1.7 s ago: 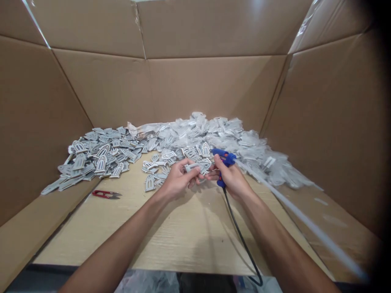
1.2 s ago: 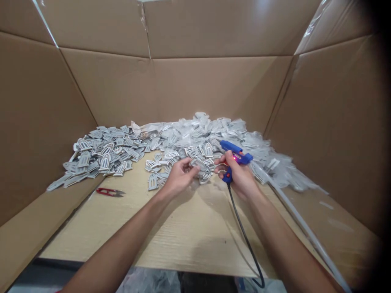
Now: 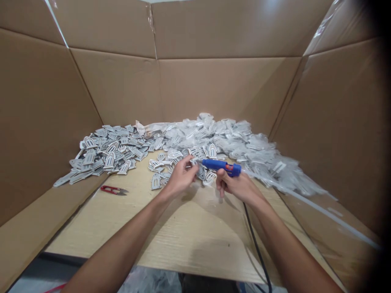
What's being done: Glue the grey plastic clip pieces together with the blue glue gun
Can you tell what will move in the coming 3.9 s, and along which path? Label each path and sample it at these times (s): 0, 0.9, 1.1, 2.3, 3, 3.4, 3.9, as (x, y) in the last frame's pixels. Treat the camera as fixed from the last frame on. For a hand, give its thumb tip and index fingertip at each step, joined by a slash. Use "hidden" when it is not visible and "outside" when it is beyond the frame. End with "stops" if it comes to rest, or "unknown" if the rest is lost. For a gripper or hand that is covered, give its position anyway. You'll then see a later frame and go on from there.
blue glue gun: (222, 167) (213, 175) (210, 177) (229, 162) (215, 174) (220, 169) (229, 163)
grey plastic clip: (197, 167) (196, 167) (195, 168) (204, 181) hidden hidden hidden
left hand: (201, 164)/(199, 164) (200, 167)/(196, 168) (199, 166)/(195, 169) (206, 176)/(200, 182) (194, 176)/(191, 166) (189, 178)/(182, 175) (206, 177)/(203, 172)
right hand: (215, 167)/(220, 186) (204, 181)/(207, 185) (203, 182)/(206, 182) (219, 159)/(220, 177) (208, 189)/(217, 188) (212, 178)/(216, 178) (213, 172)/(214, 172)

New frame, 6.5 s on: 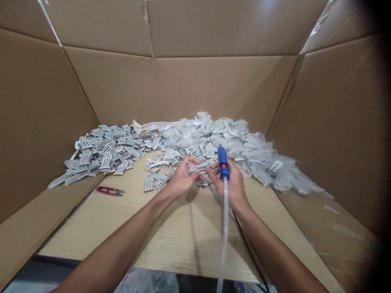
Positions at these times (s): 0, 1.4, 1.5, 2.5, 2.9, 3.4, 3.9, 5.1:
blue glue gun: (223, 162) (215, 169) (215, 169) (208, 172) (236, 160) (236, 158) (218, 166) (211, 172)
grey plastic clip: (201, 166) (192, 162) (192, 162) (192, 163) (204, 178) (204, 175) (195, 167) (194, 168)
left hand: (205, 170)/(199, 164) (201, 169)/(198, 166) (201, 169)/(198, 166) (198, 168)/(193, 165) (209, 178)/(203, 179) (208, 175)/(202, 176) (194, 162)/(190, 166) (194, 167)/(192, 170)
right hand: (206, 169)/(214, 168) (204, 169)/(203, 176) (204, 169)/(203, 177) (203, 177)/(206, 176) (227, 150)/(222, 163) (225, 151)/(223, 164) (213, 164)/(211, 183) (202, 176)/(207, 182)

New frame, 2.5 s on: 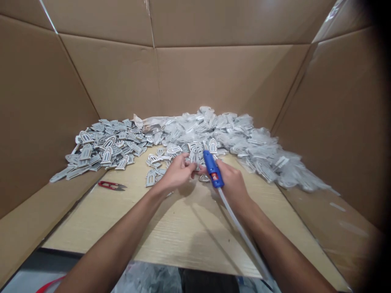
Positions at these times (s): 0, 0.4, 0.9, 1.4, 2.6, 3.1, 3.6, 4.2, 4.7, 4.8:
blue glue gun: (212, 168) (241, 155) (242, 154) (223, 161) (215, 167) (228, 158) (230, 157) (231, 156) (228, 159) (224, 164)
grey plastic clip: (195, 158) (208, 174) (208, 171) (198, 163) (197, 163) (204, 171) (207, 181) (199, 171) (118, 102) hidden
left hand: (202, 164)/(197, 160) (213, 174)/(207, 175) (212, 171)/(206, 171) (197, 157)/(193, 161) (197, 162)/(195, 166) (207, 168)/(202, 174) (209, 178)/(202, 186) (201, 171)/(194, 179) (176, 143)/(173, 142) (189, 165)/(190, 157)
right hand: (207, 172)/(209, 171) (233, 144)/(227, 159) (231, 146)/(228, 160) (218, 159)/(214, 179) (206, 171)/(210, 178) (215, 157)/(217, 167) (219, 154)/(217, 171) (224, 150)/(223, 166) (215, 158)/(218, 170) (215, 171)/(221, 172)

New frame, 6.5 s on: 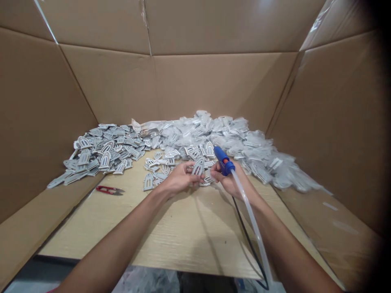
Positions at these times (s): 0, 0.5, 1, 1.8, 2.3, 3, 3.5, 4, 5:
blue glue gun: (224, 160) (218, 164) (213, 167) (217, 163) (216, 163) (221, 163) (215, 162) (214, 165) (212, 165)
grey plastic clip: (198, 168) (199, 172) (200, 177) (204, 176) (205, 177) (200, 169) (188, 160) stops
left hand: (206, 176)/(201, 171) (201, 179)/(204, 174) (201, 185)/(206, 179) (206, 180)/(209, 177) (207, 177)/(208, 177) (206, 170)/(204, 170) (192, 164)/(187, 153) (194, 166)/(192, 157) (196, 169)/(197, 158)

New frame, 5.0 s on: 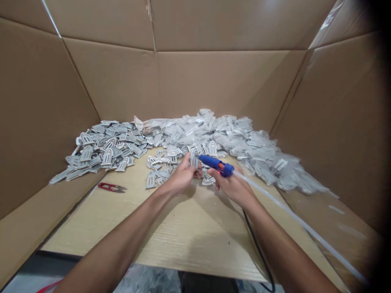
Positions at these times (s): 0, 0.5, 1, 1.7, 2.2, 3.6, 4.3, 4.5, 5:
blue glue gun: (216, 164) (210, 172) (230, 158) (237, 154) (227, 159) (213, 169) (216, 168) (221, 164) (235, 156)
grey plastic clip: (194, 160) (193, 160) (203, 164) (209, 174) (197, 165) (197, 166) (197, 166) (197, 167) (209, 185)
left hand: (199, 168)/(200, 157) (198, 168)/(199, 160) (206, 167)/(200, 163) (216, 176)/(208, 173) (197, 161)/(192, 166) (199, 160)/(195, 166) (199, 160)/(193, 165) (200, 160)/(196, 164) (216, 181)/(209, 187)
right hand: (207, 169)/(216, 183) (202, 177)/(199, 175) (217, 158)/(217, 168) (227, 150)/(219, 162) (220, 160)/(216, 171) (204, 173)/(211, 178) (206, 170)/(209, 175) (211, 163)/(214, 174) (226, 151)/(220, 163)

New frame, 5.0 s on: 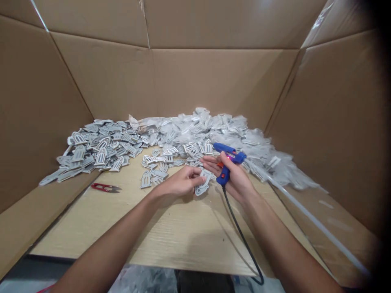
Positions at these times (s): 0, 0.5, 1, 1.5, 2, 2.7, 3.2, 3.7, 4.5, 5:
blue glue gun: (229, 154) (228, 157) (216, 165) (213, 168) (266, 147) (228, 156) (228, 157) (216, 163) (209, 167) (219, 159)
grey plastic clip: (204, 183) (181, 177) hidden hidden hidden hidden hidden hidden hidden hidden
grey plastic clip: hidden hidden hidden hidden (199, 171) (197, 166) (189, 171) (196, 169) (199, 173) (197, 167)
left hand: (210, 179)/(203, 186) (180, 167)/(173, 170) (186, 164)/(185, 159) (194, 174)/(194, 169) (196, 172)/(198, 174) (198, 161)/(196, 161) (193, 156)/(191, 158) (206, 176)/(205, 171) (208, 174)/(208, 179) (202, 170)/(202, 170)
right hand: (220, 149)/(214, 161) (215, 154)/(214, 167) (205, 172)/(212, 174) (210, 179)/(211, 176) (243, 148)/(245, 149) (215, 161)/(215, 159) (214, 161)/(215, 160) (210, 169)/(208, 166) (208, 176)/(208, 174) (210, 163)/(214, 164)

